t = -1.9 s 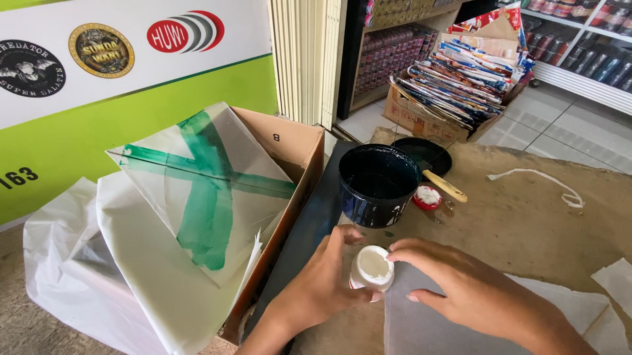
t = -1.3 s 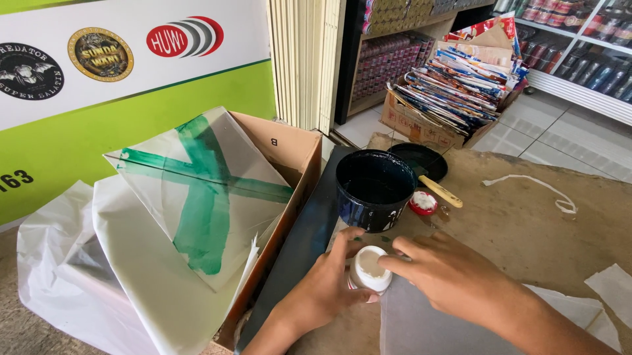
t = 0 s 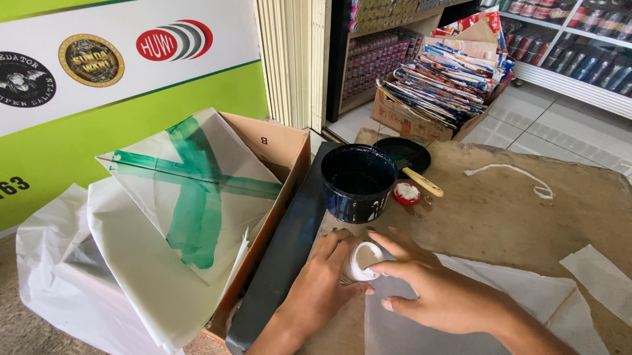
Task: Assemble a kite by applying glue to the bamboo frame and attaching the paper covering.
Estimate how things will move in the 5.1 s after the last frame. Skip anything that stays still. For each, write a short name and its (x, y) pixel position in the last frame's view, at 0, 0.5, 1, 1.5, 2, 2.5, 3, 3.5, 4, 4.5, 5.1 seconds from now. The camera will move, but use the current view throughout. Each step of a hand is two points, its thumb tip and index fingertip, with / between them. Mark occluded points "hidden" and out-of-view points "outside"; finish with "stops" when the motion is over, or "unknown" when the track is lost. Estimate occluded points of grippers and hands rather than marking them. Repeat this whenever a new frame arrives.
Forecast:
small white glue jar with red label: (363, 263) (344, 256) (347, 260) stops
plain white paper kite with bamboo frame: (474, 320) (474, 320) (474, 320) outside outside outside outside (432, 352) (425, 338) (433, 339) (451, 347)
left hand: (373, 290)/(362, 242) (362, 279)/(336, 217) (506, 340)/(505, 313) outside outside outside outside outside outside outside outside
right hand: (388, 302)/(369, 276) (403, 292)/(383, 253) outside/(520, 318) outside outside outside outside outside outside outside outside

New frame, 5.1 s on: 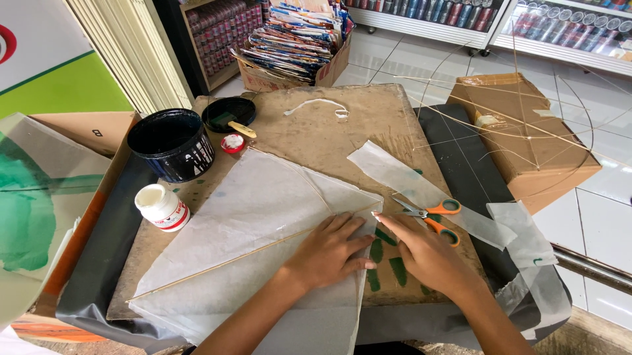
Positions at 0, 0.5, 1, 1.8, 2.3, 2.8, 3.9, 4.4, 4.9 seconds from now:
left hand: (373, 266)/(371, 239) (379, 264)/(373, 239) (382, 258)/(375, 232) (385, 259)/(375, 229) (356, 232)/(367, 221) (352, 230)/(360, 214) (362, 233)/(368, 216) (350, 233)/(363, 215) (350, 232)/(362, 213)
right hand: (402, 242)/(376, 213) (409, 234)/(391, 208) (406, 235)/(386, 214) (397, 226)/(386, 207) (389, 227)/(385, 217) (400, 234)/(387, 210) (406, 246)/(380, 226) (392, 251)/(383, 234) (381, 253)/(375, 237)

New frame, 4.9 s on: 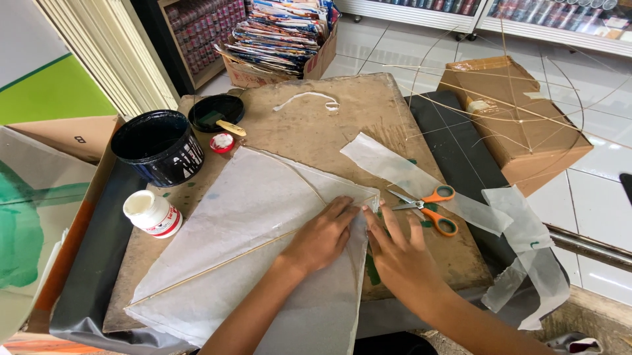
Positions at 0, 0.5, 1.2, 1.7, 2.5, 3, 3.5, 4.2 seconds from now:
left hand: (346, 227)/(358, 207) (351, 233)/(366, 221) (351, 228)/(361, 212) (355, 231)/(361, 215) (367, 266)/(364, 260) (376, 262)/(366, 262) (374, 262)/(377, 252) (373, 259)/(372, 252)
right hand: (379, 246)/(372, 231) (386, 228)/(377, 215) (386, 228)/(376, 215) (426, 234)/(391, 209) (387, 247)/(371, 219) (383, 244)/(370, 218) (383, 242)/(372, 214) (382, 243)/(361, 209)

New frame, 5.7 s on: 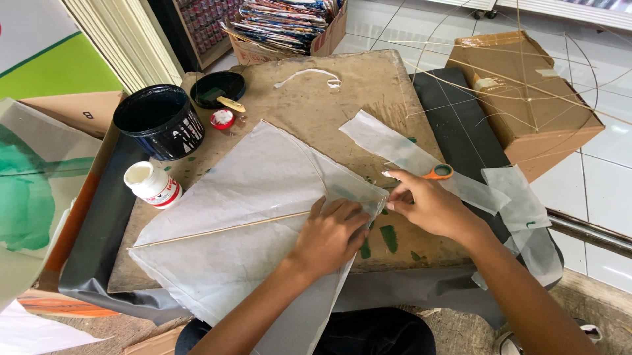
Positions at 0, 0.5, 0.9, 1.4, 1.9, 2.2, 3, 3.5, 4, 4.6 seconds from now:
right hand: (394, 207)/(384, 174) (393, 201)/(392, 174) (388, 198)/(385, 172) (385, 198)/(384, 173) (386, 199)/(384, 173) (381, 199)/(381, 177) (386, 199)/(386, 168) (386, 199)/(389, 165) (391, 190)/(385, 166) (384, 183)/(377, 162)

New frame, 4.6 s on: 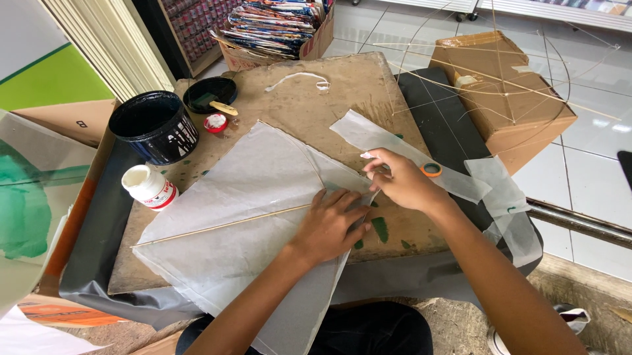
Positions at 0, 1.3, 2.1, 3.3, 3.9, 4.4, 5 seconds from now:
left hand: (366, 224)/(367, 211) (362, 197)/(366, 190) (364, 219)/(366, 209) (354, 229)/(353, 216) (353, 229)/(352, 212) (349, 241)/(359, 231) (347, 233)/(356, 218)
right hand: (372, 176)/(365, 157) (375, 195)/(373, 158) (395, 203)/(373, 166) (377, 218)/(359, 180) (361, 220)/(355, 179) (356, 225)/(362, 167) (385, 211)/(371, 172)

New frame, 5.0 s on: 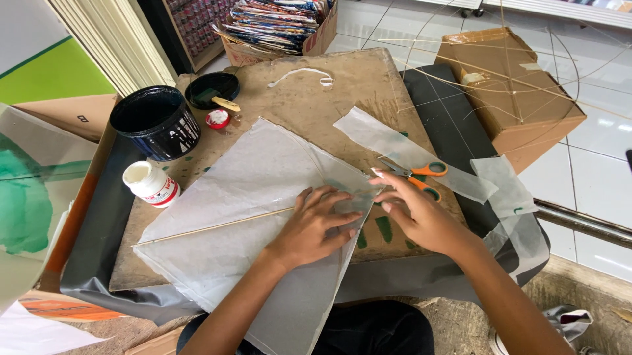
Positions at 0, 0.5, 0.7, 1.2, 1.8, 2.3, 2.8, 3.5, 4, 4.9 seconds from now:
left hand: (350, 232)/(360, 218) (362, 229)/(349, 194) (365, 222)/(357, 187) (378, 238)/(367, 215) (374, 218)/(367, 199) (346, 201)/(358, 187) (345, 202)/(352, 188) (358, 220)/(359, 202) (361, 215)/(360, 201) (365, 215)/(361, 201)
right hand: (390, 211)/(377, 172) (385, 210)/(370, 173) (383, 211)/(368, 172) (387, 205)/(373, 170) (397, 201)/(400, 152) (387, 191)/(407, 140) (373, 191)/(391, 143) (390, 191)/(376, 155) (396, 199)/(374, 187) (393, 193)/(376, 182)

